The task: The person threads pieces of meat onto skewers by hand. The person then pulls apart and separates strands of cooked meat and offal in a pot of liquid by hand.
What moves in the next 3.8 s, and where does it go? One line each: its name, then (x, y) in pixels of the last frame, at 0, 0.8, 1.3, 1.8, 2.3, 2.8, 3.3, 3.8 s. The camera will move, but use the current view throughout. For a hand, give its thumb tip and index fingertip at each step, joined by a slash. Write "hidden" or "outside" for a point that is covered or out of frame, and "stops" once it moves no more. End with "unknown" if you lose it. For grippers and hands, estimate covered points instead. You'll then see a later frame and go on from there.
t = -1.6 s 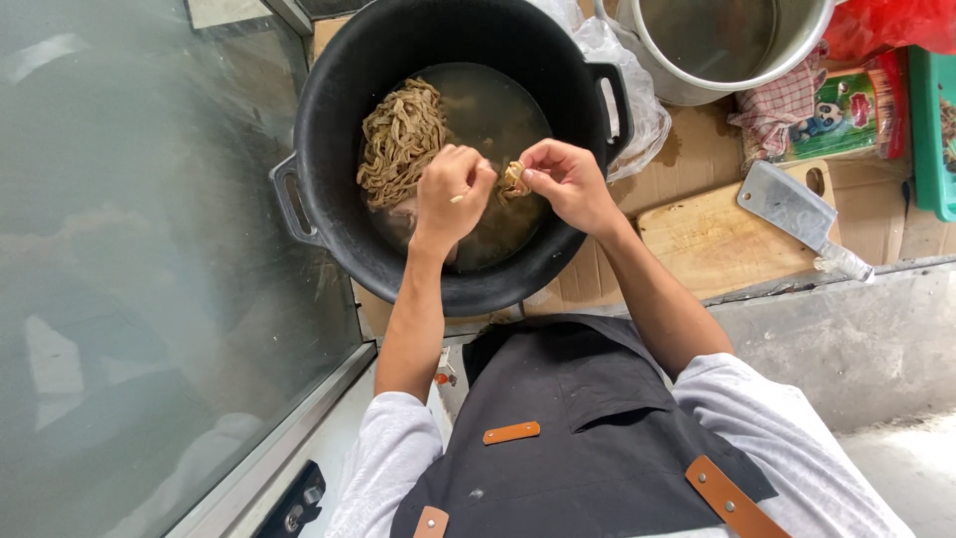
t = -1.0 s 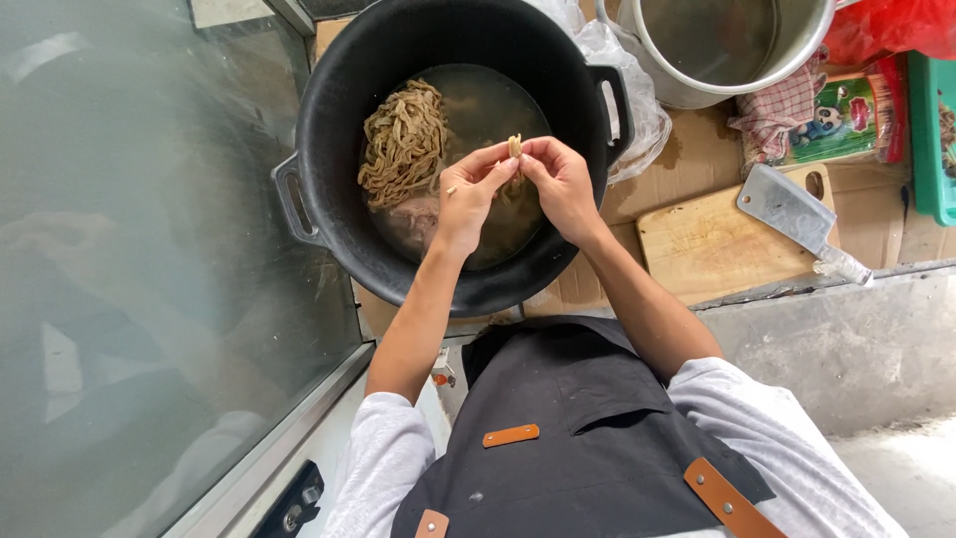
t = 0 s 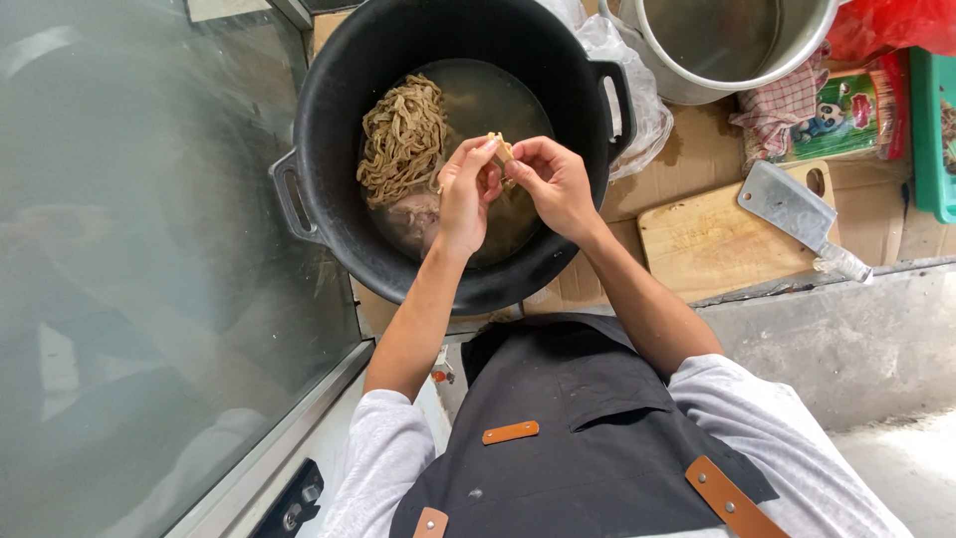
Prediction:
left hand: (489, 148)/(498, 143) (485, 146)/(491, 141) (472, 137)/(481, 136) (502, 151)/(517, 142) (500, 149)/(506, 145) (488, 143)/(496, 144) (475, 136)/(485, 136) (484, 138)/(503, 129)
right hand: (512, 165)/(511, 157) (512, 169)/(510, 161) (509, 182)/(506, 175) (513, 159)/(508, 153) (511, 165)/(505, 160) (508, 179)/(503, 173) (513, 185)/(506, 182) (513, 170)/(507, 165)

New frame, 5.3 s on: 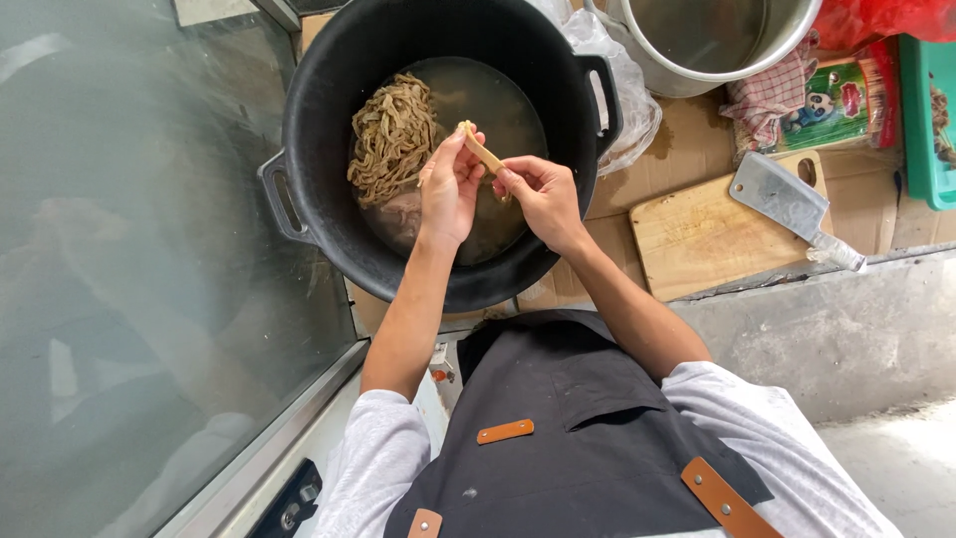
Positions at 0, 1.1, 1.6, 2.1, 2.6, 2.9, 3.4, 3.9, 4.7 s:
pale cooked intestine strand: (488, 158) (486, 166) (505, 165) (504, 175) (501, 170) (501, 173) (505, 181) (504, 168) (500, 170)
thin bamboo skewer: (421, 182) (413, 182) (475, 187) (482, 179) (458, 166) (460, 166) (458, 162) hidden hidden
left hand: (458, 135)/(470, 129) (450, 137)/(457, 130) (496, 176)/(492, 186) (494, 172)/(487, 184) (497, 152)/(501, 163) (500, 152)/(501, 163) (499, 149)/(507, 158) stops
right hand: (503, 172)/(495, 170) (507, 188)/(499, 186) (514, 167)/(507, 166) (520, 172)/(525, 172) (514, 158)/(508, 156) (512, 171)/(511, 178) (518, 190)/(508, 196) (505, 167)/(509, 182) (509, 174)/(508, 182)

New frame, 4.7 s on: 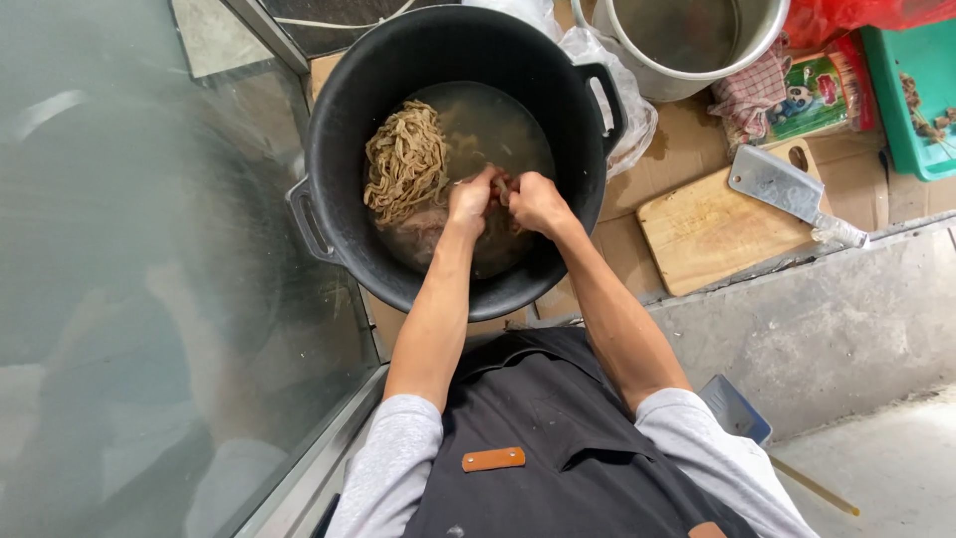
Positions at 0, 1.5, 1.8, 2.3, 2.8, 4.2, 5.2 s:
right hand: (511, 194)/(511, 202) (513, 196)/(510, 213) (510, 204)/(506, 216) (515, 219)/(518, 227) (506, 201)/(512, 189) (511, 183)/(511, 182) (515, 187)/(512, 183)

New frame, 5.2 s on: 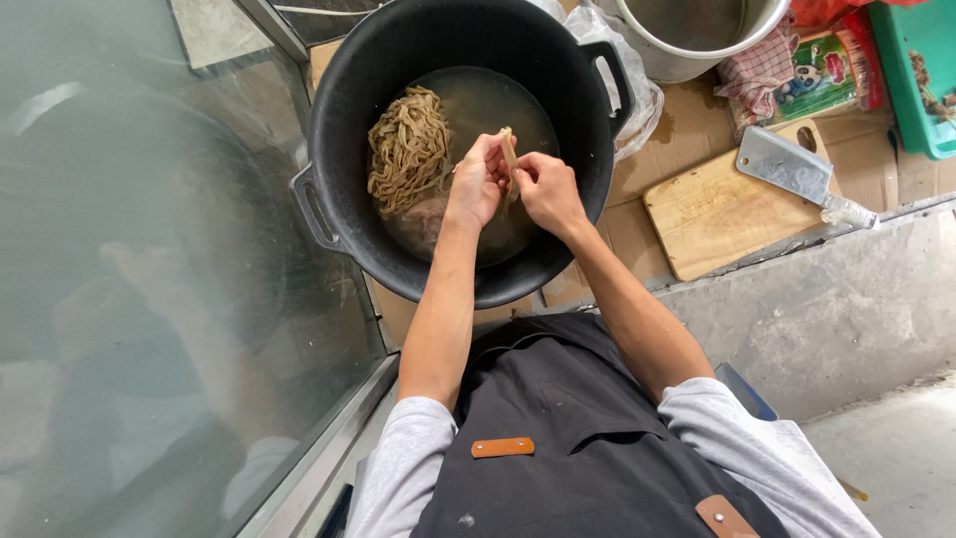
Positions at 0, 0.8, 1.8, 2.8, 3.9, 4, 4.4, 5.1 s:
pale cooked intestine strand: (511, 163) (512, 156) (512, 152) (511, 157) (519, 158) (516, 159) (517, 164) (523, 144)
left hand: (494, 134)/(506, 138) (504, 140)/(508, 150) (492, 132)/(498, 135) (483, 128)/(492, 124) (505, 139)/(508, 130) (501, 139)/(505, 131) (497, 135)/(502, 130) (511, 138)/(517, 127)
right hand: (516, 169)/(512, 166) (520, 156)/(515, 154) (520, 161)/(515, 158) (530, 183)/(524, 183) (528, 160)/(523, 167) (525, 163)/(521, 170) (526, 173)/(525, 179) (530, 155)/(521, 153)

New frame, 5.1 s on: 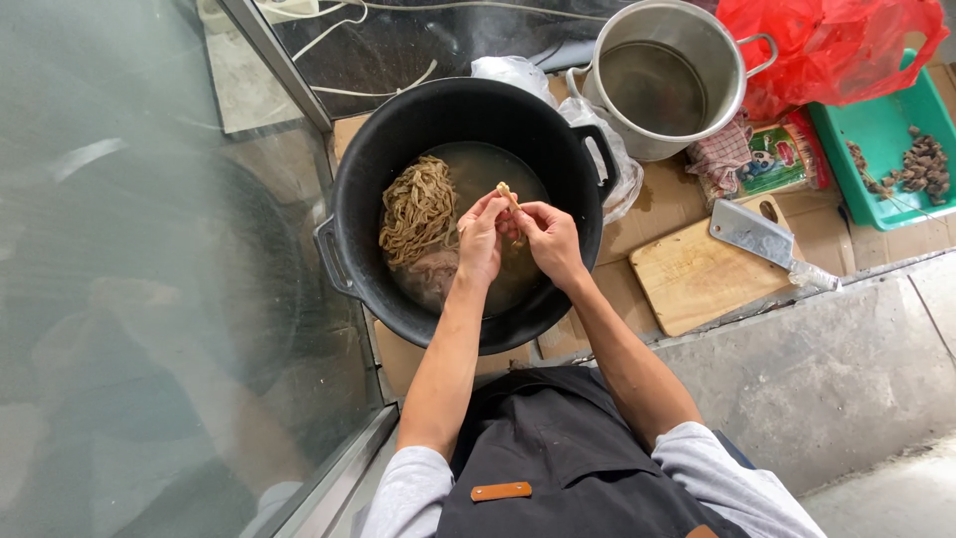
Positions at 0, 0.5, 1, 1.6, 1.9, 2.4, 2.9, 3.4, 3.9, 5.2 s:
pale cooked intestine strand: (512, 203) (505, 211) (500, 216) (496, 223) (496, 219) (496, 224) (496, 224) (499, 227) stops
thin bamboo skewer: (460, 229) (461, 229) (458, 233) (453, 231) (448, 223) (442, 218) (438, 214) (437, 215) (435, 213) (434, 208)
left hand: (502, 198)/(507, 190) (491, 192)/(500, 196) (486, 197)/(495, 199) (481, 196)/(484, 195) (478, 188)/(483, 186) (474, 181)/(479, 180) (470, 177)/(475, 177) (469, 177)/(475, 178) (462, 174)/(470, 175) (463, 169)/(469, 164)
right hand: (518, 212)/(510, 211) (511, 220)/(504, 219) (507, 231)/(502, 228) (502, 244)/(497, 244) (506, 245)/(500, 244) (508, 247)/(503, 249) (513, 255)/(508, 256) (520, 265)/(513, 266) (528, 276)/(521, 276) (523, 277)/(534, 232)

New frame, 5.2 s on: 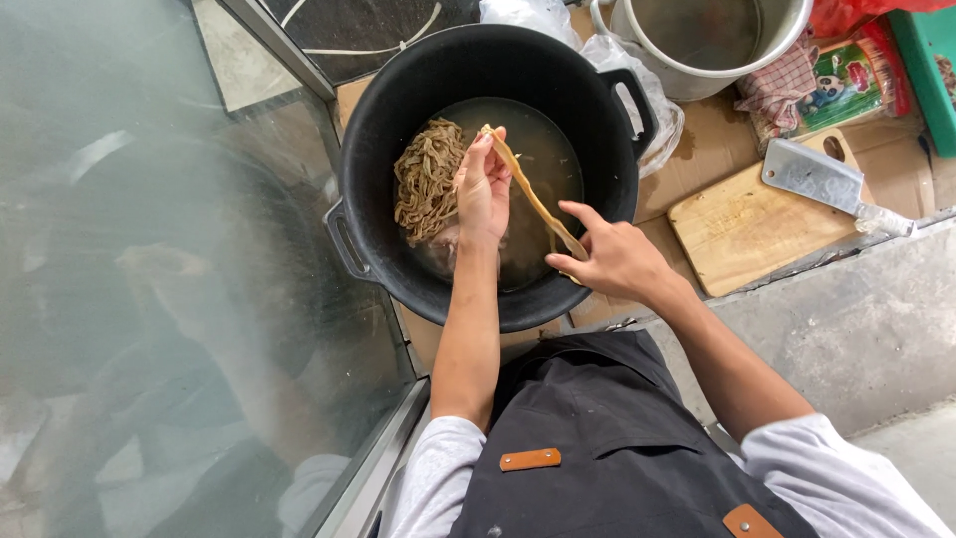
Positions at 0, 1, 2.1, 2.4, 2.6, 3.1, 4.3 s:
pale cooked intestine strand: (538, 206) (530, 182) (551, 181) (554, 179) (554, 183) (553, 176) (523, 189)
thin bamboo skewer: (456, 187) (491, 189) (506, 193) (506, 192) (506, 189) (513, 200) (469, 200)
left hand: (486, 140)/(492, 134) (507, 171)/(504, 167) (552, 172)/(559, 171) (552, 170)/(555, 166) (556, 170)/(564, 174) (550, 170)/(553, 161) (501, 159)/(505, 153)
right hand: (558, 260)/(568, 208) (545, 184)/(548, 185) (559, 171)/(553, 174) (560, 170)/(549, 175) (563, 167)/(551, 171) (560, 170)/(550, 175) (537, 197)/(531, 203)

